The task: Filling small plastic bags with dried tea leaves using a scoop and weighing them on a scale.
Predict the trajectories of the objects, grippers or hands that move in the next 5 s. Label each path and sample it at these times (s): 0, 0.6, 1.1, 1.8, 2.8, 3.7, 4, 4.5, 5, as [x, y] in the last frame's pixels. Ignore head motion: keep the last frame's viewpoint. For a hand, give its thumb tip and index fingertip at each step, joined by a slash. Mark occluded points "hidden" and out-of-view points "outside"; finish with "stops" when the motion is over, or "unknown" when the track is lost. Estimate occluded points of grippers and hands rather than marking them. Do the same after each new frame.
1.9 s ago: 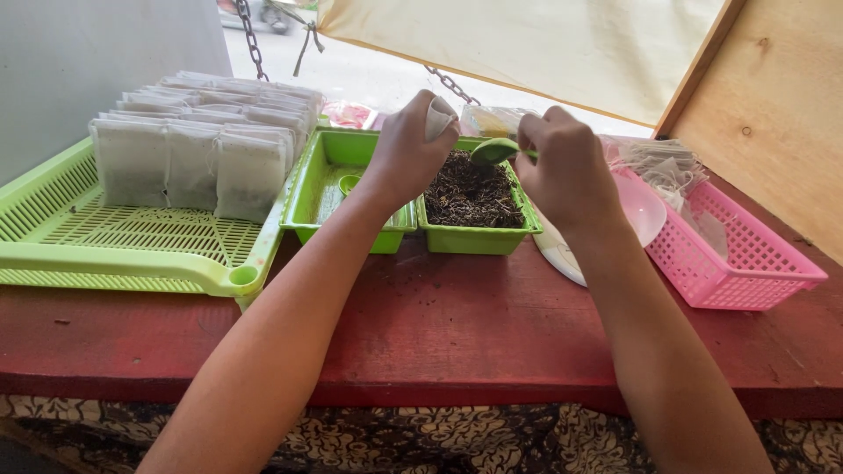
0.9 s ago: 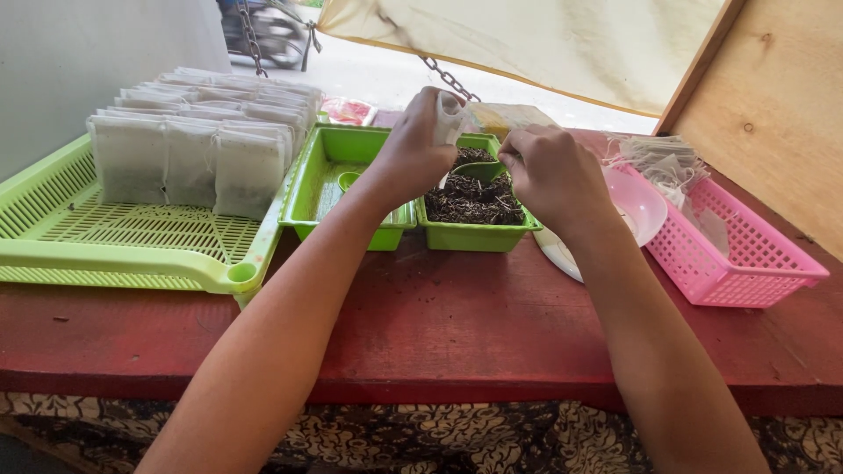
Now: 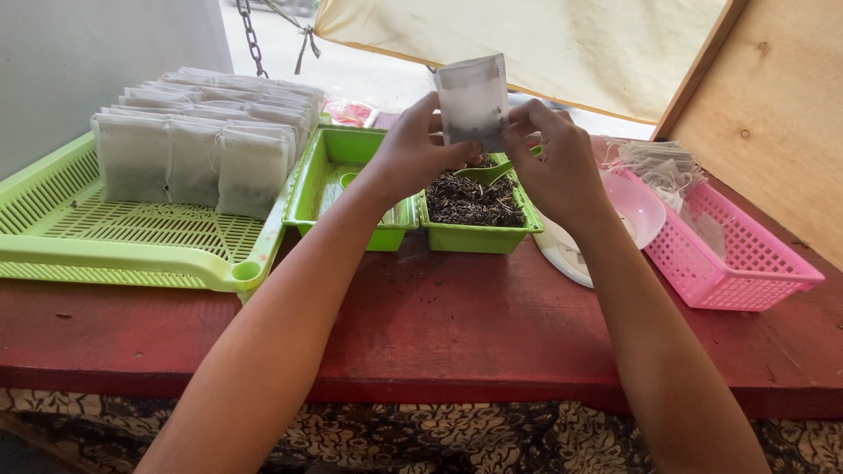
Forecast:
translucent white tea bag: [472, 103] [493, 104] [496, 104] [509, 110] [487, 125] [484, 127] [493, 119] [503, 117] [515, 114]
left hand: [479, 150]/[470, 106] [477, 142]/[475, 115] [482, 159]/[478, 124] [476, 111]/[472, 140] [477, 126]/[484, 117] [476, 121]/[466, 85] [476, 114]/[466, 94] [489, 135]/[475, 137] [491, 145]/[464, 148]
right hand: [504, 133]/[504, 129] [483, 147]/[503, 140] [491, 142]/[508, 136] [495, 150]/[496, 115] [498, 128]/[495, 135] [494, 131]/[491, 127] [490, 140]/[494, 110] [491, 138]/[490, 137] [507, 125]/[503, 132]

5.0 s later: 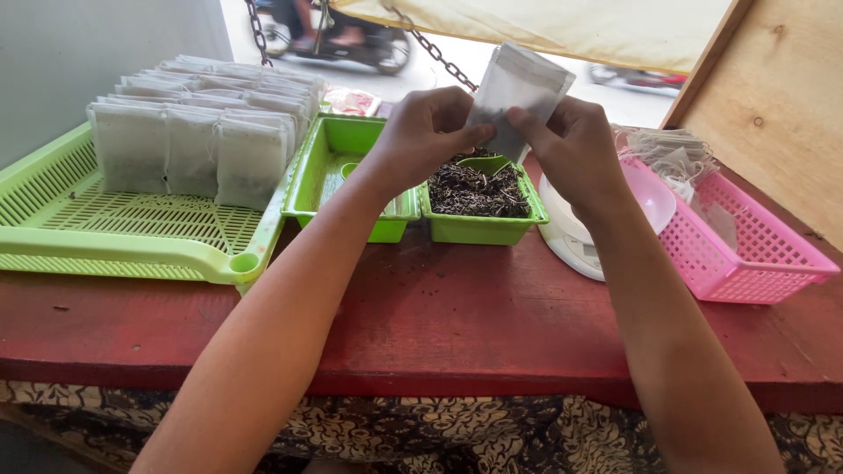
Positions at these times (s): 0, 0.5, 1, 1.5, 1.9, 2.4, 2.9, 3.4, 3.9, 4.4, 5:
translucent white tea bag: [518, 99] [520, 104] [509, 87] [499, 88] [503, 93] [505, 100] [505, 90] [504, 74] [501, 78] stops
left hand: [492, 132]/[465, 135] [495, 133]/[485, 128] [491, 127]/[485, 119] [489, 125]/[480, 111] [494, 132]/[482, 129] [490, 136]/[487, 121] [489, 130]/[486, 117] [492, 127]/[491, 117] [486, 116]/[484, 108] [483, 119]/[480, 118] [482, 125]/[481, 119]
right hand: [509, 110]/[505, 118] [499, 117]/[499, 110] [493, 128]/[491, 115] [502, 114]/[517, 137] [500, 113]/[501, 108] [489, 118]/[499, 110] [494, 109]/[508, 114] [493, 122]/[514, 134] [486, 118]/[499, 127] [489, 120]/[492, 116] [493, 125]/[493, 113]

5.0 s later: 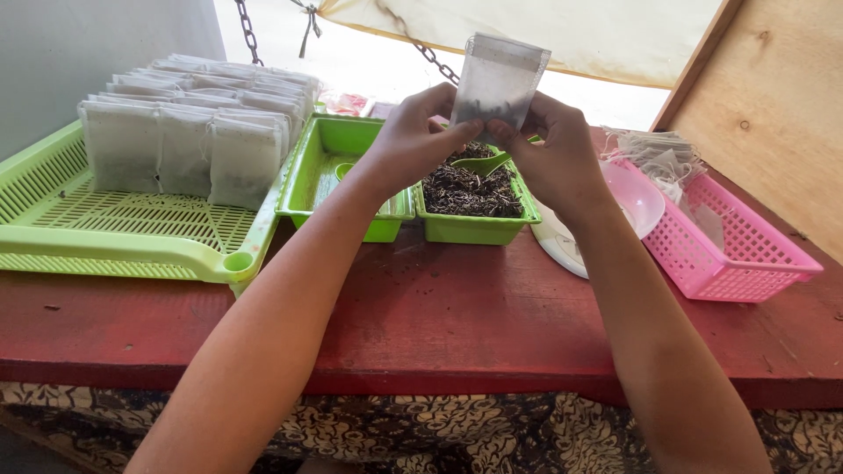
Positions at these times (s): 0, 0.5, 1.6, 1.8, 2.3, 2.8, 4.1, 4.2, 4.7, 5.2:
translucent white tea bag: [499, 86] [496, 89] [497, 86] [497, 86] [504, 97] [596, 123] [599, 192] [599, 195] [588, 201] [588, 201]
left hand: [477, 127]/[476, 122] [477, 130]/[471, 126] [480, 131]/[479, 119] [477, 129]/[479, 116] [491, 139]/[493, 128] [564, 157]/[559, 148] [572, 191]/[569, 182] [576, 197]/[569, 188] [575, 170]/[566, 150] [573, 158]/[549, 162]
right hand: [488, 127]/[488, 115] [484, 131]/[484, 113] [484, 123]/[487, 110] [484, 126]/[484, 113] [497, 146]/[508, 105] [589, 169]/[627, 118] [631, 181]/[629, 218] [635, 177]/[638, 208] [625, 177]/[622, 200] [673, 167]/[663, 177]

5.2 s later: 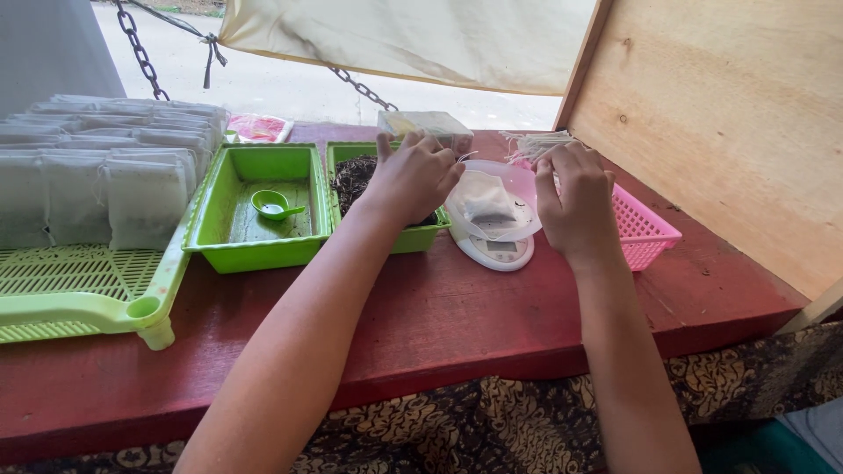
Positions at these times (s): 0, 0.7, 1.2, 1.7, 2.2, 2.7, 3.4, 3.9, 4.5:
left hand: [465, 165]/[449, 169] [465, 163]/[440, 163] [452, 141]/[436, 155] [459, 156]/[439, 158] [454, 161]/[440, 160] [454, 163]/[440, 162] [462, 154]/[442, 166] [465, 157]/[444, 167] [504, 169]/[472, 191]
right hand: [543, 166]/[539, 174] [545, 169]/[539, 173] [539, 171]/[538, 174] [535, 172]/[536, 180] [534, 173]/[535, 180] [532, 174]/[534, 182] [531, 175]/[534, 183] [530, 175]/[535, 185] [503, 173]/[509, 207]

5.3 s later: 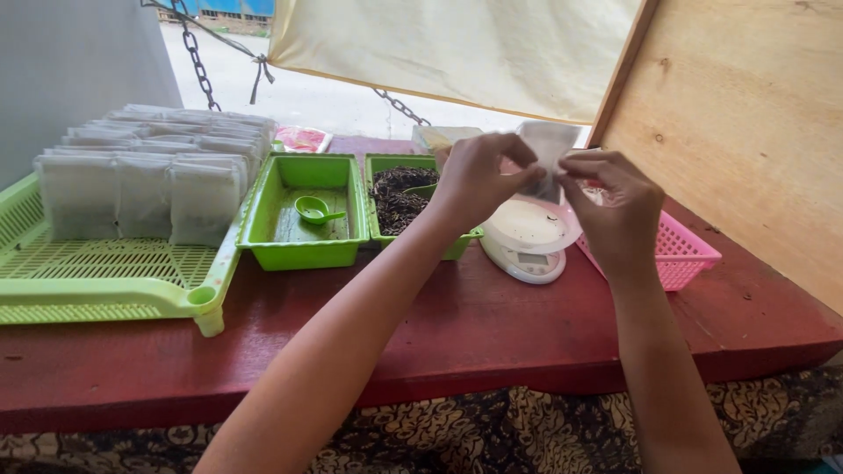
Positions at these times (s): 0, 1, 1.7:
translucent white tea bag: [545, 158] [170, 160] [117, 200]
left hand: [545, 170]/[538, 161] [143, 173]/[142, 151] [91, 211]/[82, 212]
right hand: [554, 179]/[559, 167] [207, 170]/[192, 166] [137, 219]/[134, 205]

